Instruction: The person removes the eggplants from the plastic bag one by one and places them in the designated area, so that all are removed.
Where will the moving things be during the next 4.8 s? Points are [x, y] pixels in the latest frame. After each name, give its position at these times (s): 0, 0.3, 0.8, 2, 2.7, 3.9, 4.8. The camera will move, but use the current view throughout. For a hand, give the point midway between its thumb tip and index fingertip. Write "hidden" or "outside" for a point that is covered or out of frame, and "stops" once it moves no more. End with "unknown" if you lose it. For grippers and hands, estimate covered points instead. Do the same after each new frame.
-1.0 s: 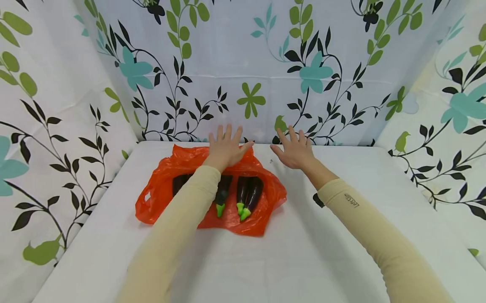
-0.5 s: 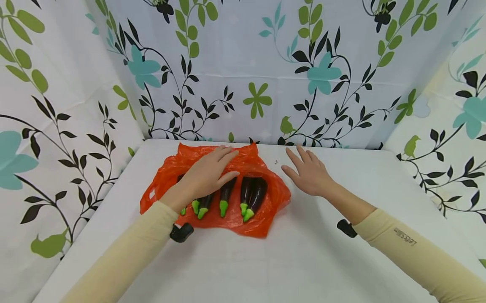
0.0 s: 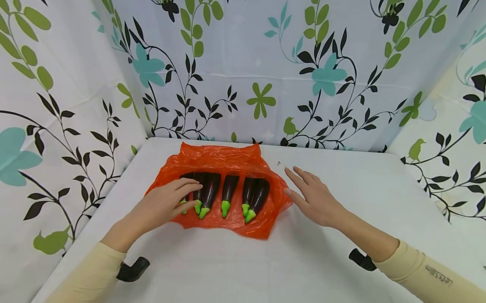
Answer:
left hand: [196, 197] [172, 206] [155, 213] [155, 215] [154, 203] [158, 206] [158, 205]
right hand: [282, 180] [276, 189] [264, 197] [252, 196] [250, 196] [249, 194] [252, 197]

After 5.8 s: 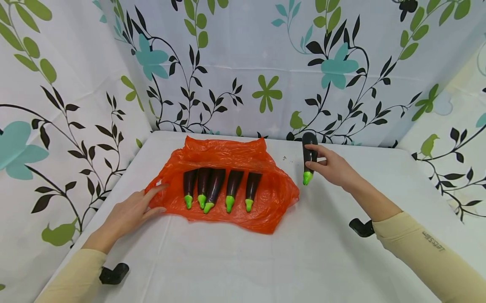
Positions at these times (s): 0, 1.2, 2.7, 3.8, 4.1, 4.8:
dark purple eggplant with green stem: [310, 156] [301, 166] stops
right hand: [301, 155] [292, 165] [296, 160] [285, 169] [277, 176] [261, 179]

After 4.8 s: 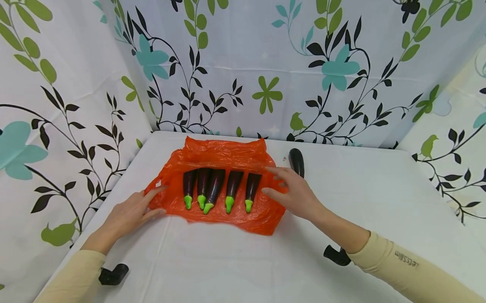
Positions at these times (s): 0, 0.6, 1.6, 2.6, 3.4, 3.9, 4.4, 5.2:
dark purple eggplant with green stem: [252, 187] [252, 187] [251, 188] [251, 196] [290, 164] [314, 157] [320, 163] [310, 169]
right hand: [260, 180] [245, 184] [243, 186] [242, 197] [282, 167] [305, 155] [311, 160] [301, 167]

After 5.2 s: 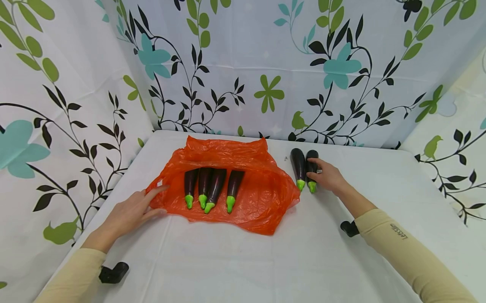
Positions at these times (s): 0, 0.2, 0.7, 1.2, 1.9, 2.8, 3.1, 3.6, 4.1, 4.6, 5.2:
dark purple eggplant with green stem: [234, 185] [234, 185] [234, 185] [234, 185] [234, 185] [234, 185] [232, 186] [233, 187] [234, 188] [234, 194] [247, 197]
right hand: [303, 166] [303, 166] [308, 159] [301, 158] [260, 181] [226, 183] [225, 182] unknown

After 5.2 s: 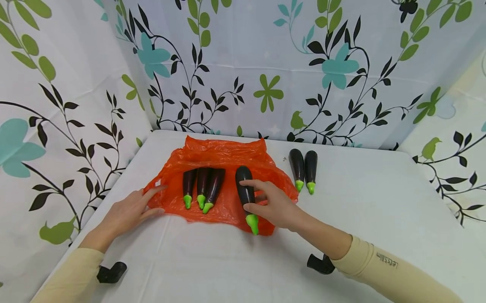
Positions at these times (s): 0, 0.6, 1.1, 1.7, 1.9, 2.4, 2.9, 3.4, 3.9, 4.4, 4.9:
dark purple eggplant with green stem: [247, 196] [287, 168] [320, 157] [326, 169] stops
right hand: [239, 195] [280, 166] [311, 153] [318, 165] [317, 165] [315, 167] [318, 164] [313, 158] [282, 171] [240, 186] [216, 182]

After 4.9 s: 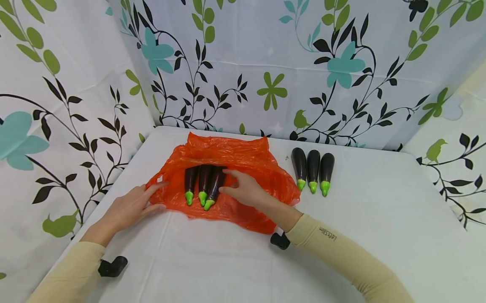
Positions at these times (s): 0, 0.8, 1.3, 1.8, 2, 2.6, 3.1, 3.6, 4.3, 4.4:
dark purple eggplant with green stem: [215, 185] [216, 185] [219, 186] [228, 189] [231, 192] [246, 194] [283, 169] [319, 153] [341, 162] [343, 162]
right hand: [218, 180] [209, 183] [211, 182] [220, 186] [222, 188] [240, 189] [278, 167] [314, 148] [336, 155] [337, 157]

